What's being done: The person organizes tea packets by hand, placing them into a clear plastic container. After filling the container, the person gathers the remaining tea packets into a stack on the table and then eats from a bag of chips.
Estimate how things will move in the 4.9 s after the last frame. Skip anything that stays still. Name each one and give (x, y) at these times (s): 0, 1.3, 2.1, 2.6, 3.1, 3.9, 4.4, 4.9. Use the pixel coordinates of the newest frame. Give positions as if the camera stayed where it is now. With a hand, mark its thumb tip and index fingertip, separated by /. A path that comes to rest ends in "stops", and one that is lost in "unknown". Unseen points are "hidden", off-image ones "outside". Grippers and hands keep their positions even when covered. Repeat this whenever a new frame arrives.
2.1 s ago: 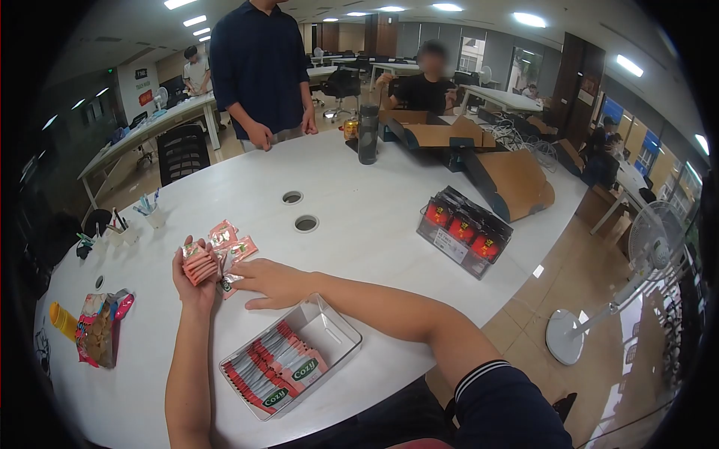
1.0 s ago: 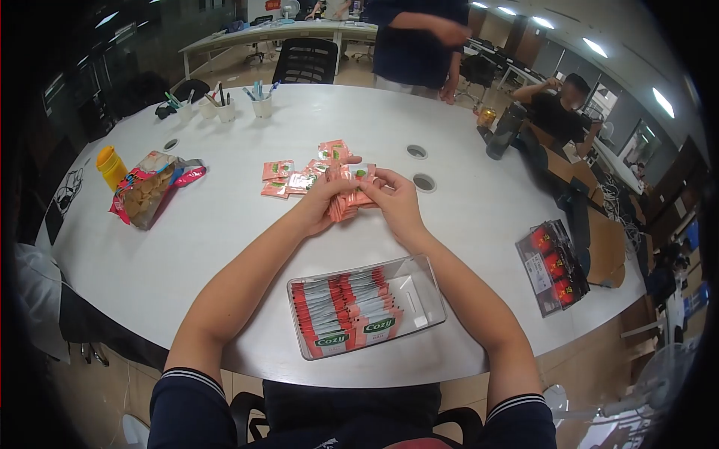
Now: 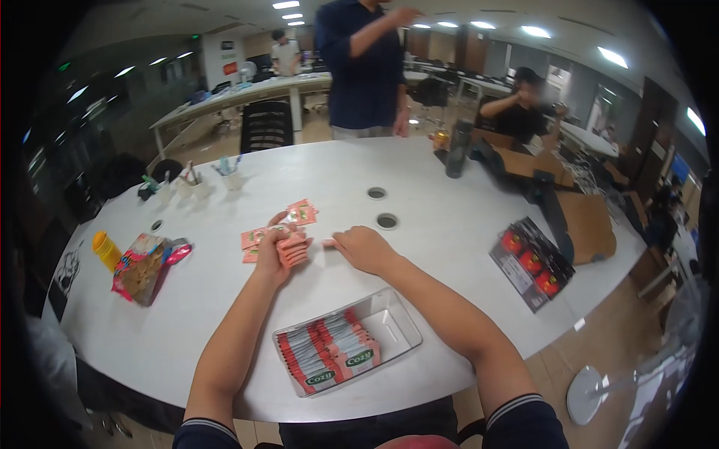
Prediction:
stack of pink tea packets: (292, 248) (315, 247) (319, 248) (317, 243) (322, 244) (332, 247) stops
left hand: (288, 231)/(287, 212) (299, 222)/(321, 222) (307, 221)/(326, 224) (307, 219)/(307, 230) (329, 228)/(314, 234) (331, 267)/(327, 235) stops
right hand: (337, 248)/(336, 238) (309, 272)/(314, 224) (309, 268)/(316, 223) (318, 268)/(317, 230) (320, 263)/(326, 243) (335, 268)/(343, 228) (339, 263)/(338, 227) (334, 255)/(335, 214)

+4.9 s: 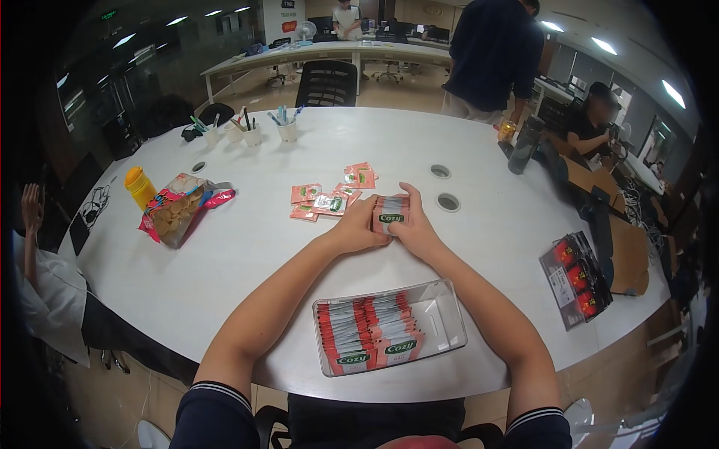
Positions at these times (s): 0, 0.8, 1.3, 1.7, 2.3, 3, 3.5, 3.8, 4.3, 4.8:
stack of pink tea packets: (390, 214) (391, 217) (391, 216) (390, 217) (390, 216) (390, 216) (392, 214) (391, 212) (394, 206) (447, 292)
left hand: (389, 239)/(384, 208) (393, 239)/(387, 208) (388, 237)/(380, 207) (388, 239)/(380, 209) (388, 240)/(380, 206) (387, 239)/(382, 206) (388, 238)/(380, 204) (392, 237)/(382, 207) (403, 229)/(386, 179) (400, 383)/(421, 356)
right hand: (392, 227)/(399, 184) (426, 197)/(435, 156) outside outside outside (481, 440)/outside (417, 186)/(405, 185) (387, 219)/(389, 192) (406, 208)/(402, 193) (454, 287)/(446, 268)

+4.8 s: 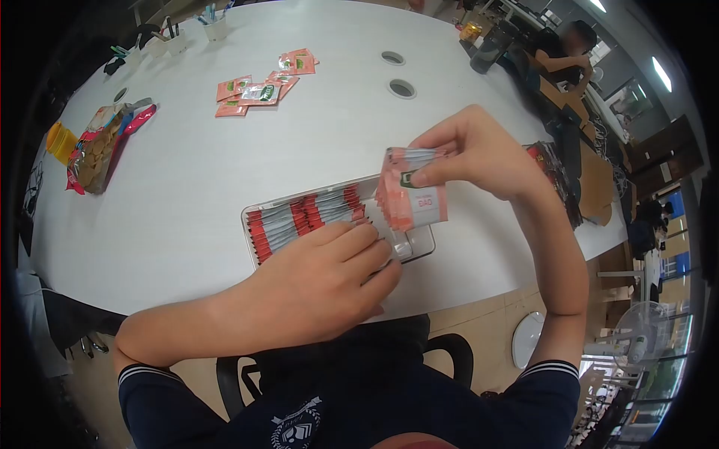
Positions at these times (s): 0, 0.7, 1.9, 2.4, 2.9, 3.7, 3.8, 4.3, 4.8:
stack of pink tea packets: (412, 186) (415, 227) (485, 362) (478, 368) (480, 370) (478, 376) (478, 377) (410, 169) (482, 336)
left hand: (363, 308)/(386, 272) (374, 293)/(371, 156) (432, 309)/(456, 244) (435, 306)/(448, 251) (433, 303)/(446, 254) (427, 302)/(440, 260) (426, 303)/(444, 258) (431, 256)/(427, 141) (417, 294)/(431, 202)
right hand: (422, 180)/(409, 157) (436, 215)/(417, 184) (515, 401)/(532, 332) (525, 412)/(528, 341) (522, 425)/(521, 346) (535, 409)/(523, 351) (534, 400)/(523, 345) (447, 164)/(444, 100) (527, 369)/(527, 306)

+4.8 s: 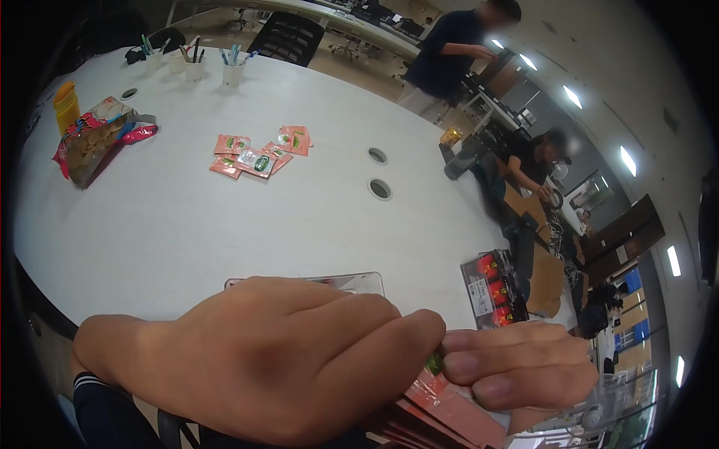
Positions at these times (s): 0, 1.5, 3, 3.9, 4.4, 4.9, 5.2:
stack of pink tea packets: (447, 404) (374, 289) (359, 301) (353, 296) stops
left hand: (399, 379)/(418, 322) (329, 392)/(341, 368) (348, 298)/(357, 270) (348, 303)/(346, 257) (334, 271)/(342, 265) stops
right hand: (478, 422)/(477, 385) (382, 287)/(373, 266) (370, 311)/(378, 269) (357, 313)/(375, 252) (353, 313)/(365, 257) stops

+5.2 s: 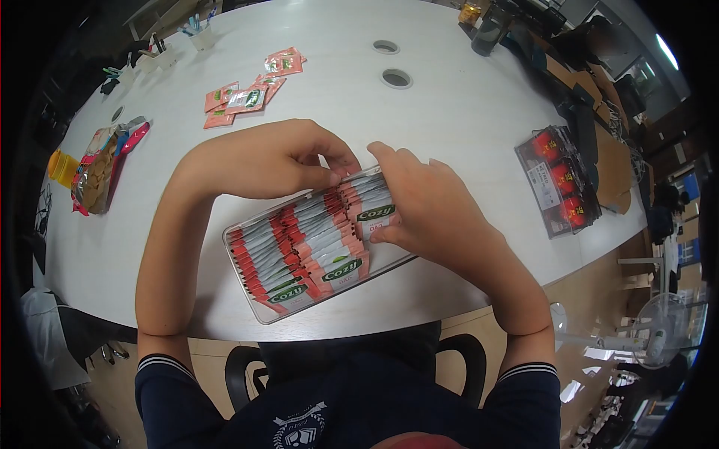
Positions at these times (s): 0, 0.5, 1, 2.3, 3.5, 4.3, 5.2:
small stack of pink tea packets: hidden hidden hidden (233, 73) (229, 91) (233, 82) (245, 90)
pink tea packet with Cozy logo: (246, 100) (246, 100) (260, 103) (326, 80) hidden hidden hidden
pink tea packet: hidden hidden (228, 66) (228, 66) (251, 84) (208, 74) hidden
left hand: (331, 180)/(346, 171) (238, 98)/(238, 95) (253, 119)/(242, 94) (222, 82)/(215, 80) (225, 65)/(240, 55) (236, 63)/(244, 54) (235, 65)/(245, 59)
right hand: (380, 232)/(376, 153) (403, 201)/(407, 117) (294, 99)/(292, 70) (329, 67)/(325, 60) (289, 113)/(276, 79) (256, 92)/(247, 74) (282, 66)/(271, 60)

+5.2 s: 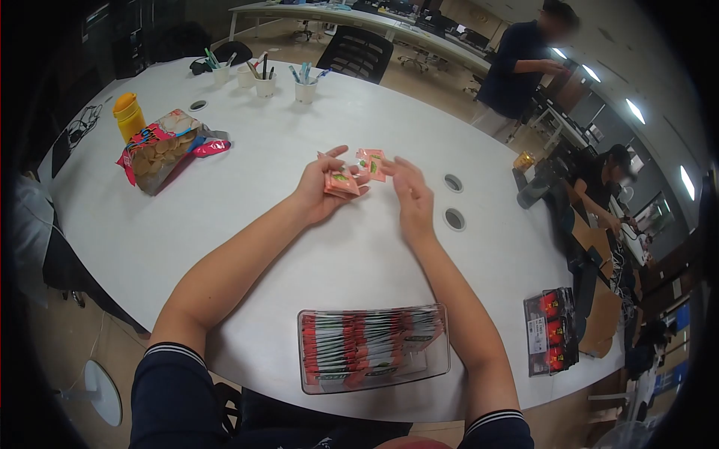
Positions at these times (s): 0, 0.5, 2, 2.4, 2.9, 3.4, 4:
small stack of pink tea packets: (342, 181) (328, 176) (380, 165) (336, 154) (348, 174) (359, 186) (364, 190)
pink tea packet: (370, 166) (382, 187) (381, 163) hidden hidden hidden hidden
pink tea packet: hidden (375, 160) hidden (368, 159) (395, 191) (403, 203) (408, 192)
left hand: (346, 156)/(350, 150) (334, 150)/(338, 152) (386, 159)/(383, 146) (342, 169)/(343, 144) (363, 151)/(365, 150) (375, 160)/(380, 158) (383, 163)/(382, 164)
right hand: (386, 183)/(378, 170) (370, 209)/(389, 174) (387, 197)/(372, 178) (365, 185)/(368, 166) (403, 199)/(400, 177) (423, 203)/(414, 189) (418, 193)/(420, 197)

